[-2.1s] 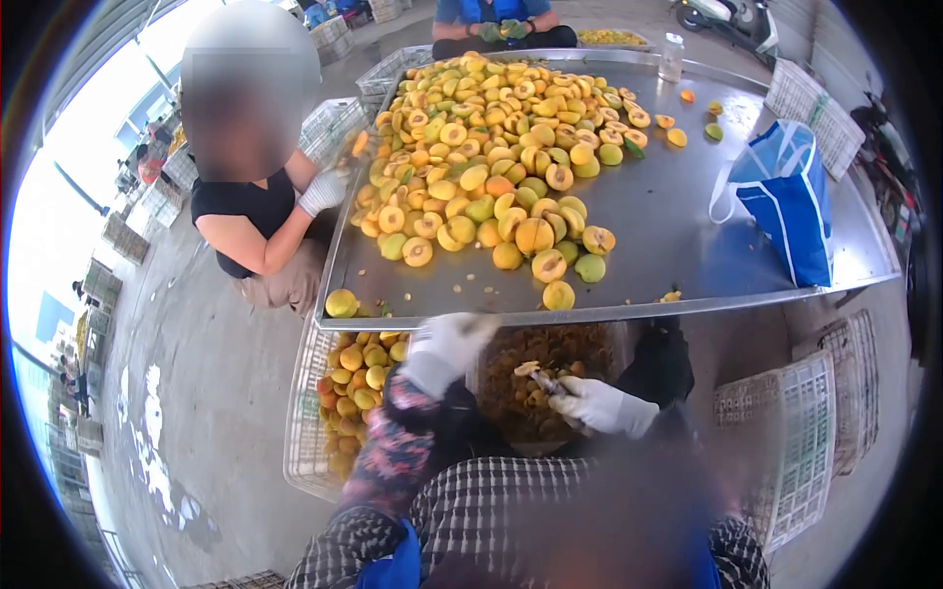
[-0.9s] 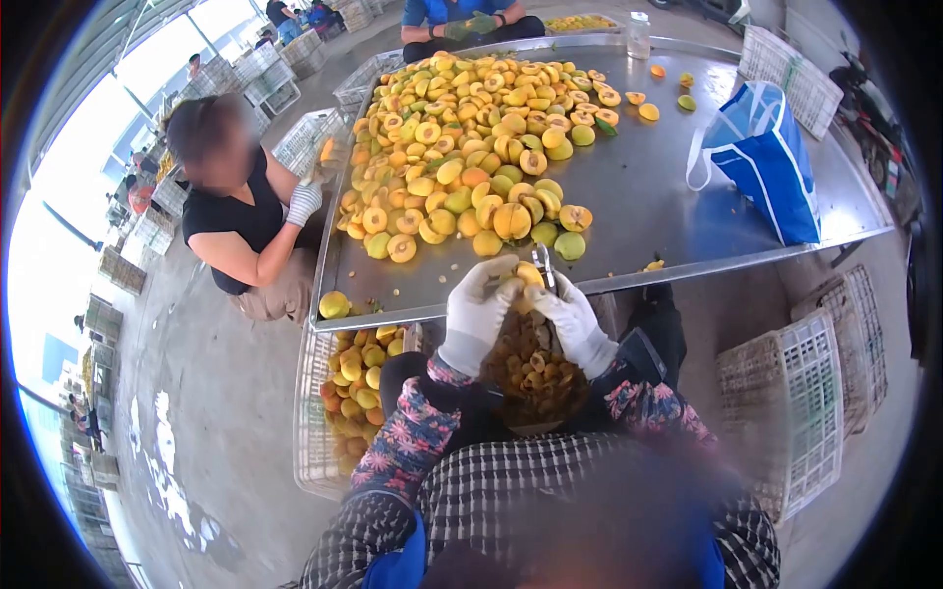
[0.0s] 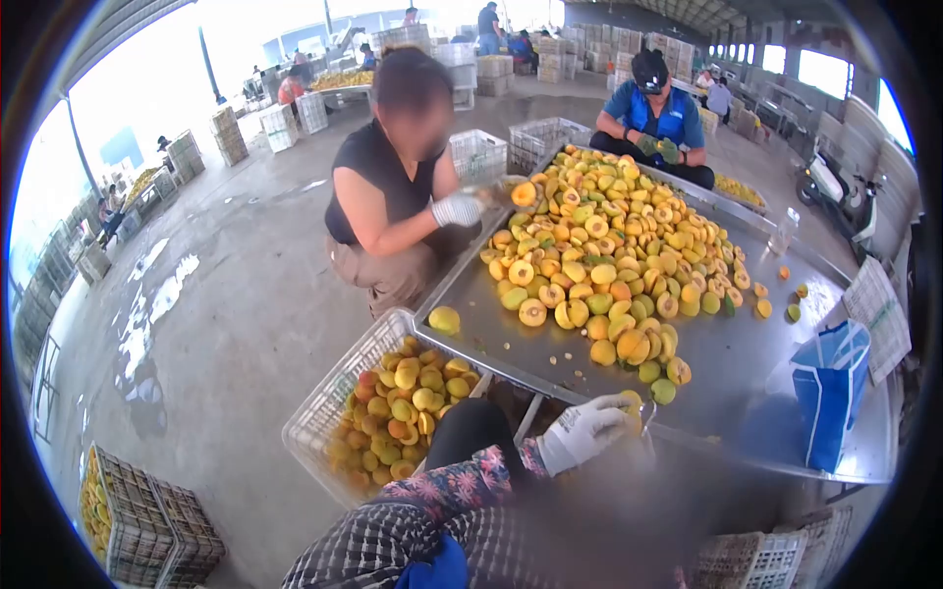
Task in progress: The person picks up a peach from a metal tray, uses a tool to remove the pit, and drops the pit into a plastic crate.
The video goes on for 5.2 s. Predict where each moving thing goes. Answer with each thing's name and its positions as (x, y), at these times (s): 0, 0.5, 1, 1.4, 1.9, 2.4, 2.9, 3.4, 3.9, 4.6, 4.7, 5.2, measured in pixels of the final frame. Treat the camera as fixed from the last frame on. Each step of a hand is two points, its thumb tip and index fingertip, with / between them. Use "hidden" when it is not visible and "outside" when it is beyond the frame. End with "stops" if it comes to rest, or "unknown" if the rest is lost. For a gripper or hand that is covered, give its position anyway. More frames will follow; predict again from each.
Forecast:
metal pitting tool: (637, 410) (624, 414) (594, 424) (593, 433) (589, 443) (610, 464) (609, 479) (646, 438) (621, 418) (611, 424) (606, 432) (590, 437)
yellow peach half: (631, 417) (594, 407) (594, 399) (594, 411) (597, 423) (614, 436) hidden hidden hidden hidden hidden hidden
yellow peach half: (629, 402) (629, 402) (629, 402) (629, 402) (629, 402) (629, 402) (629, 402) (619, 380) (612, 396) (602, 399) (599, 406) (586, 414)
left hand: (622, 434)/(630, 421) (577, 372)/(597, 382) (575, 369)/(594, 380) (588, 374)/(604, 394) (602, 379)/(605, 415) (617, 386)/(619, 415) (641, 398)/(638, 376) (621, 352)/(641, 367) (601, 355)/(631, 384) (594, 364)/(617, 384) (593, 361)/(616, 393) (584, 362)/(602, 402)
right hand: (627, 431)/(626, 422) (604, 425)/(623, 407) (583, 436)/(600, 424) (585, 446)/(593, 431) (587, 454)/(592, 442) (623, 455)/(603, 476) (609, 495)/(617, 475) (637, 457)/(649, 438) (615, 436)/(631, 418) (604, 439)/(615, 416) (601, 448)/(610, 430) (587, 450)/(595, 431)

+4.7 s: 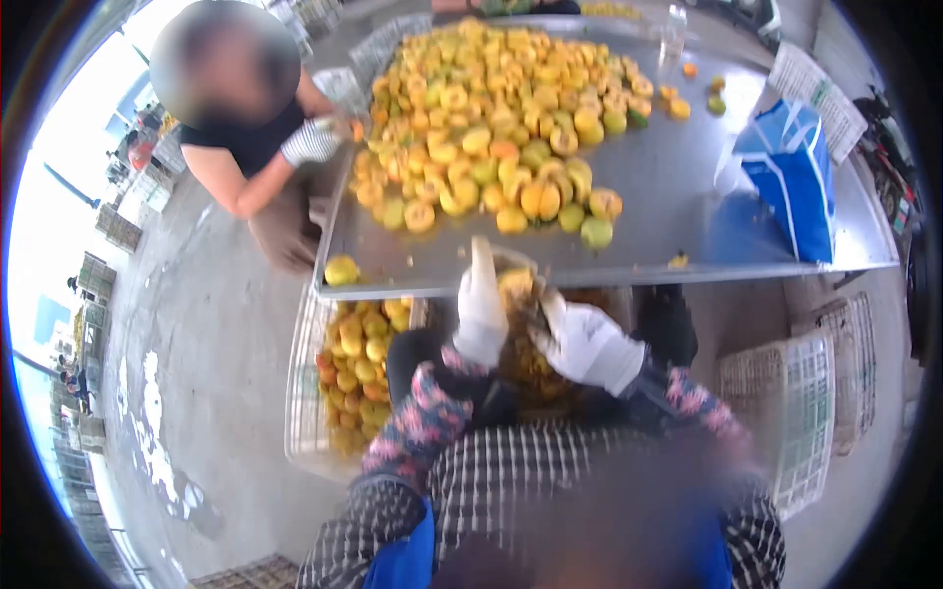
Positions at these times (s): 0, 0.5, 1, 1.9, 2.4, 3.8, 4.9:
metal pitting tool: (535, 312) (522, 323) (526, 314) (553, 345) (527, 271) (532, 246) (515, 299)
yellow peach half: (511, 219) (511, 219) (511, 219) (518, 217) (499, 252) (506, 258) (502, 284)
left hand: (475, 243)/(522, 265) (470, 249)/(515, 280) (470, 244)/(510, 268) (526, 217)/(507, 190) (468, 226)/(502, 221) (496, 254)/(514, 240) (472, 250)/(508, 257)
right hand: (537, 333)/(539, 308) (525, 339)/(526, 314) (531, 326)/(523, 345) (558, 367)/(562, 350) (529, 294)/(536, 273) (523, 272)/(529, 255) (514, 314)/(514, 285)

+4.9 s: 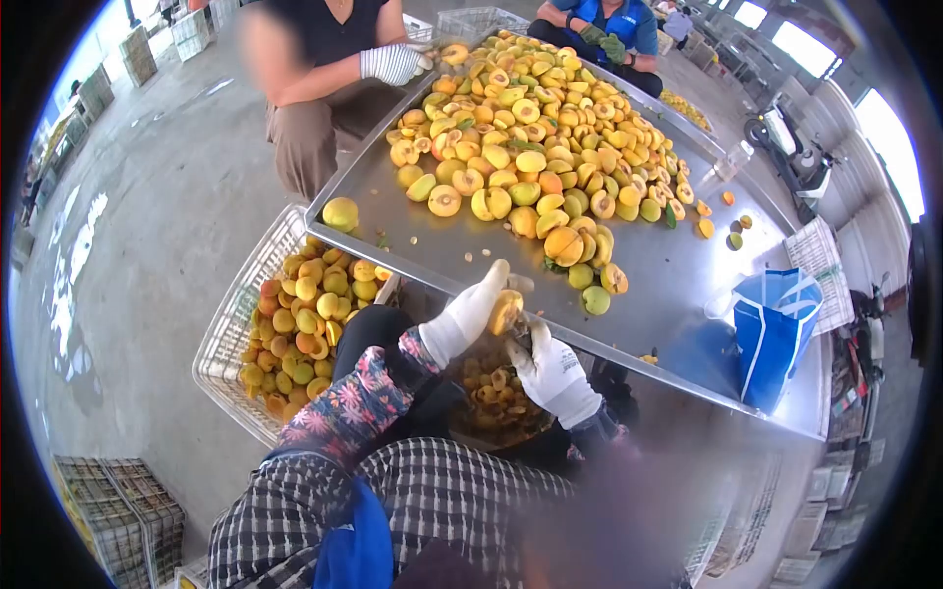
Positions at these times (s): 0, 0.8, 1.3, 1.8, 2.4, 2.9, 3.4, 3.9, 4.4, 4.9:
metal pitting tool: (520, 333) (522, 332) (515, 346) (538, 351) (531, 411) (531, 395) (526, 349) (519, 319) (548, 325) hidden
yellow peach half: (505, 311) (517, 307) (520, 321) (531, 330) hidden hidden hidden hidden hidden hidden
yellow peach half: (482, 206) (482, 206) (482, 206) (482, 206) (482, 206) (477, 219) (469, 238) (518, 284) (552, 294) (539, 263)
yellow peach half: (497, 200) (497, 200) (497, 200) (497, 200) (497, 200) (497, 200) (486, 228) (474, 230) stops
left hand: (502, 267)/(525, 289) (507, 263)/(532, 293) (529, 270)/(534, 309) (527, 276)/(542, 312) (404, 254)/(397, 240) (499, 220)/(491, 194) (457, 213)/(480, 214) (491, 246)/(525, 255) (544, 264)/(563, 279) (532, 255)/(549, 255)
right hand: (514, 346)/(524, 319) (510, 346)/(504, 343) (510, 359)/(517, 343) (537, 360)/(519, 379) (533, 429)/(537, 401) (531, 413)/(537, 380) (522, 372)/(529, 341) (518, 334)/(537, 318) (539, 341)/(551, 326) (532, 316)/(548, 293)

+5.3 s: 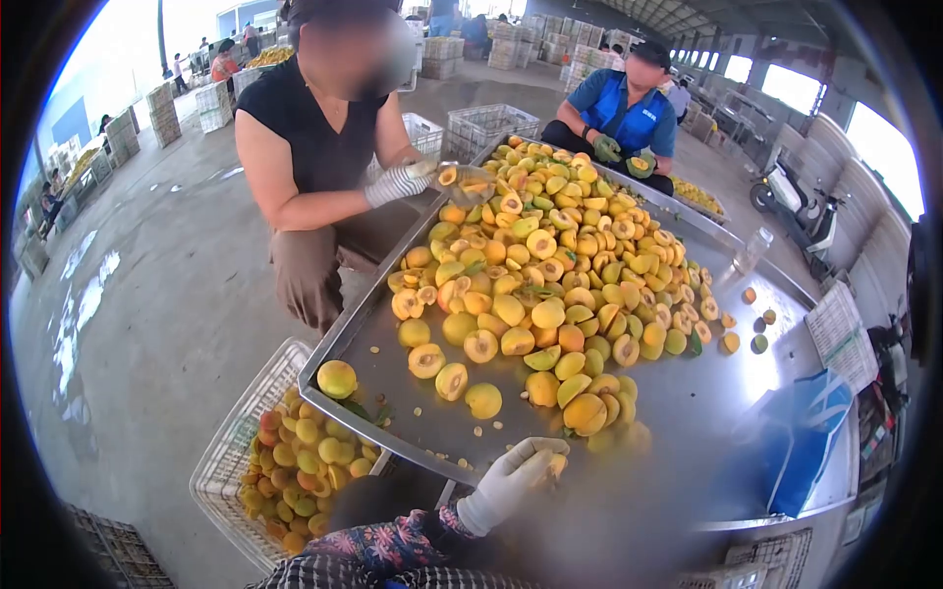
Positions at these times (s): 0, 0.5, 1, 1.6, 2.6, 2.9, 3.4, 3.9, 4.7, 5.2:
metal pitting tool: hidden hidden (553, 497) (537, 507) (563, 547) (550, 566) (562, 564) (543, 558) (540, 525) (543, 538)
yellow peach half: (556, 465) (555, 467) (552, 467) (543, 484) (561, 516) (563, 514) (448, 496) hidden hidden hidden
yellow peach half: (483, 401) (483, 401) (483, 401) (483, 401) (483, 401) (483, 401) (483, 401) (493, 400) (541, 496) (532, 507)
left hand: (545, 452)/(563, 448) (547, 458)/(564, 451) (544, 457)/(561, 451) (539, 447)/(557, 473) (566, 476)/(575, 492) (561, 471)/(576, 483) (446, 460)/(464, 458) (498, 417)/(508, 387) (525, 467)/(555, 467) (526, 472)/(552, 483)
right hand: (542, 508)/(558, 486) (542, 511)/(558, 487) (544, 508)/(558, 486) (521, 521)/(538, 501) (550, 562)/(545, 561) (542, 584)/(551, 577) (559, 581)/(572, 565) (541, 575)/(554, 561) (537, 536)/(556, 525) (531, 556)/(546, 526)

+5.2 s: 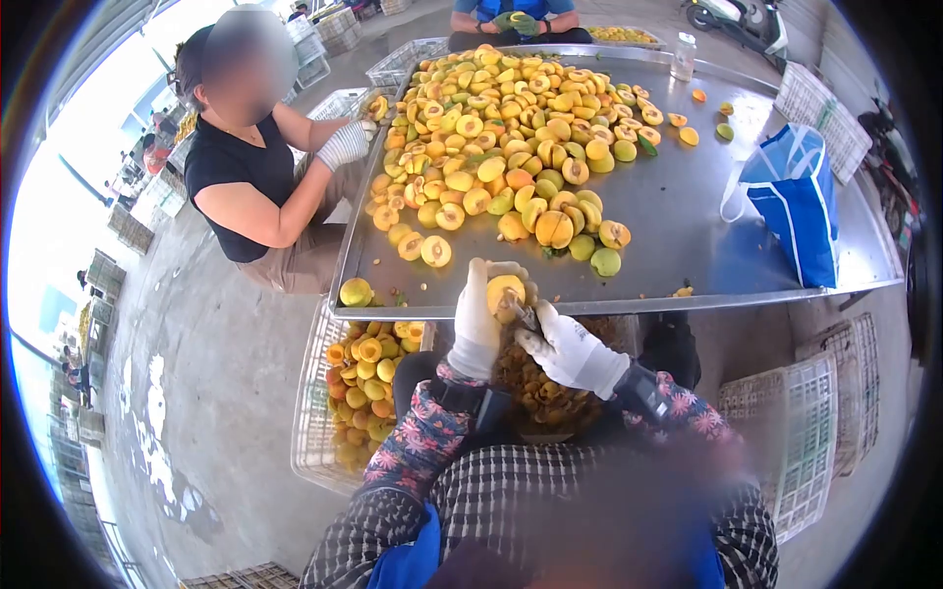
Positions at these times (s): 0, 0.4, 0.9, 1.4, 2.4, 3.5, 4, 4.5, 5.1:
metal pitting tool: (526, 318) (514, 327) (521, 330) (540, 326) (574, 373) (515, 305) (531, 328) (527, 332) (578, 360)
yellow peach half: (505, 294) (500, 300) (512, 308) (530, 306) hidden hidden hidden hidden hidden
yellow peach half: (435, 252) (435, 252) (435, 252) (435, 252) (440, 249) (500, 279) (515, 303) (518, 312) hidden
left hand: (478, 260)/(511, 268) (466, 271)/(502, 278) (495, 268)/(518, 292) (516, 261)/(534, 282) (448, 253)/(433, 230) (465, 261)/(495, 254) (505, 265)/(528, 284) (519, 272)/(537, 291) (489, 290)/(489, 290)
right hand: (521, 337)/(525, 308) (512, 348)/(519, 320) (518, 345)/(517, 329) (542, 335)/(535, 354) (580, 388)/(578, 355) (515, 324)/(526, 306) (534, 346)/(536, 306) (520, 349)/(520, 356) (573, 374)/(566, 383)

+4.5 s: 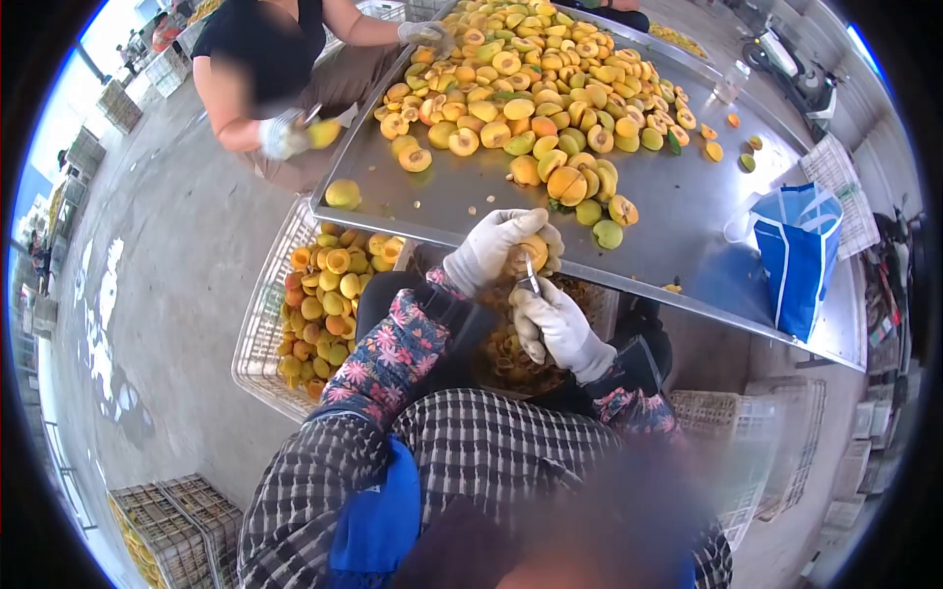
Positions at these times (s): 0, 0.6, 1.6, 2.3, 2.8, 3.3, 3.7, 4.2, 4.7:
metal pitting tool: (530, 277) (571, 321) (547, 336) (566, 269) (549, 238) (557, 242) (549, 258) (553, 263) (560, 281)
yellow peach half: (525, 171) (525, 171) hidden (518, 185) (536, 217) (542, 219) (539, 238) (543, 243) (551, 255)
left hand: (542, 213)/(552, 237) (496, 223)/(494, 224) (535, 182)/(537, 156) (505, 155)/(531, 162) (527, 177)/(554, 192) (519, 173)/(556, 182) (510, 178)/(556, 213) (519, 187)/(559, 224) (526, 197)/(563, 237)
right hand: (520, 292)/(516, 300) (564, 334)/(552, 342) (544, 346)/(545, 317) (564, 294)/(574, 264) (550, 258)/(565, 247) (549, 262)/(552, 255) (549, 276)/(551, 255) (551, 278)/(538, 287) (564, 296)/(551, 309)

